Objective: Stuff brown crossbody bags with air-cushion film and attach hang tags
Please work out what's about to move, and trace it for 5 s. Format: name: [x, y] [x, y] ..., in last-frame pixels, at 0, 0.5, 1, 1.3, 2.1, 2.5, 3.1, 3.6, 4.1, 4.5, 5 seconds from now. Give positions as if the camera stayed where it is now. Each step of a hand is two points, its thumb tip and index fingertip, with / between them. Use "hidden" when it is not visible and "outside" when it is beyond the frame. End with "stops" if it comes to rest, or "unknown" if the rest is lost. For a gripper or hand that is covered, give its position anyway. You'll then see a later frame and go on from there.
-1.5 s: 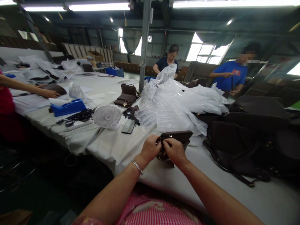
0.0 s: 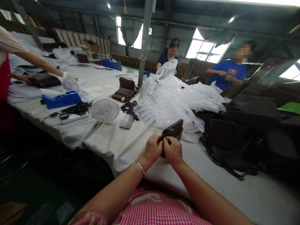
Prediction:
brown crossbody bag with gold zipper: [172, 134] [172, 133] [174, 134] [176, 137] [182, 138] stops
black hang tag: hidden hidden hidden [171, 161] [168, 167] [169, 167] stops
left hand: [162, 140]/[164, 137] [162, 140]/[164, 138] [160, 138]/[161, 140] [157, 137]/[155, 138] [166, 154]/[163, 157] stops
right hand: [165, 139]/[163, 139] [166, 139]/[164, 140] [167, 142]/[164, 140] [170, 150]/[168, 144] [167, 156]/[163, 155] [166, 154]/[163, 155] stops

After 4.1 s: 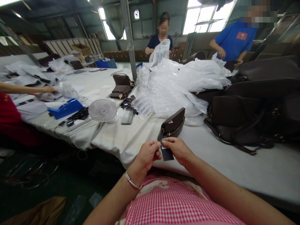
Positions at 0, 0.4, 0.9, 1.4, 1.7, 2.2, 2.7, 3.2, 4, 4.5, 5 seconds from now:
black hang tag: [167, 153] [167, 153] [167, 153] [169, 152] [168, 152] [168, 151] [175, 142] [169, 147] [166, 133] [163, 131] [161, 135]
left hand: [163, 143]/[160, 145] [163, 143]/[160, 146] [163, 143]/[161, 146] [161, 143]/[161, 145] [163, 143]/[161, 146] [158, 137]/[156, 139] [164, 141]/[163, 141] [164, 145]/[161, 146] [161, 144]/[159, 144] [158, 142]/[158, 143] [157, 138]/[157, 136]
right hand: [161, 142]/[161, 143] [161, 141]/[161, 143] [161, 140]/[161, 142] [163, 140]/[163, 143] [162, 140]/[161, 142] [162, 142]/[162, 143] [173, 137]/[172, 136] [164, 140]/[165, 144] [165, 133]/[167, 137] [162, 131]/[167, 137] [161, 133]/[161, 142]

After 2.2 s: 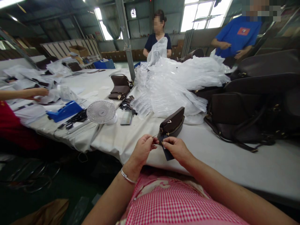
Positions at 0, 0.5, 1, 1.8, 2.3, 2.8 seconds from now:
black hang tag: [168, 152] [174, 142] [168, 148] [165, 134] [162, 132] [160, 135]
left hand: [157, 138]/[155, 140] [163, 142]/[162, 142] [163, 146]/[160, 146] [160, 145]/[158, 145] [157, 143]/[158, 144] [156, 139]/[156, 137]
right hand: [161, 143]/[161, 144] [171, 137]/[171, 136] [163, 141]/[164, 145] [163, 134]/[166, 138] [161, 132]/[166, 138] [160, 134]/[161, 142]

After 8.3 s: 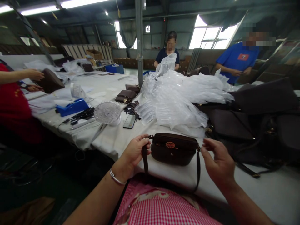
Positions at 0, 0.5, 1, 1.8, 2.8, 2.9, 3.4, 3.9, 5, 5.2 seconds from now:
brown crossbody bag with long strap: [174, 149] [174, 149] [182, 152] [185, 158] [187, 177] [188, 178] [187, 171] [186, 170] [180, 158] [175, 156]
left hand: [150, 140]/[149, 136] [146, 135]/[145, 132] [172, 136]/[169, 123] [165, 81]/[161, 80] [243, 83]/[221, 95] [245, 85]/[222, 96] [223, 97]/[208, 105] [231, 100]/[223, 86] [192, 112]/[186, 112] [187, 121]/[183, 116]
right hand: [199, 148]/[199, 141] [173, 183]/[168, 172] [274, 133]/[254, 114] [266, 109]/[251, 110] [245, 83]/[226, 84] [246, 84]/[230, 84] [245, 84]/[235, 88] [236, 89]/[228, 79] [218, 94]/[213, 92] [182, 113]/[180, 112]

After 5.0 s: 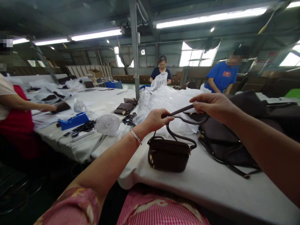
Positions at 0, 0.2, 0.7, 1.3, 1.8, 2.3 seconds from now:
brown crossbody bag with long strap: [169, 155] [166, 154] [163, 154] [163, 155] [161, 155] [159, 155]
left hand: [176, 119]/[172, 119] [173, 125]/[171, 122] [146, 141]/[148, 141] [140, 149]/[144, 149] [139, 148]/[140, 149] [139, 144]/[139, 147]
right hand: [189, 105]/[187, 104] [169, 120]/[168, 119] [158, 116]/[160, 118] [160, 121]/[162, 121] [161, 121]/[164, 122] [160, 117]/[163, 117]

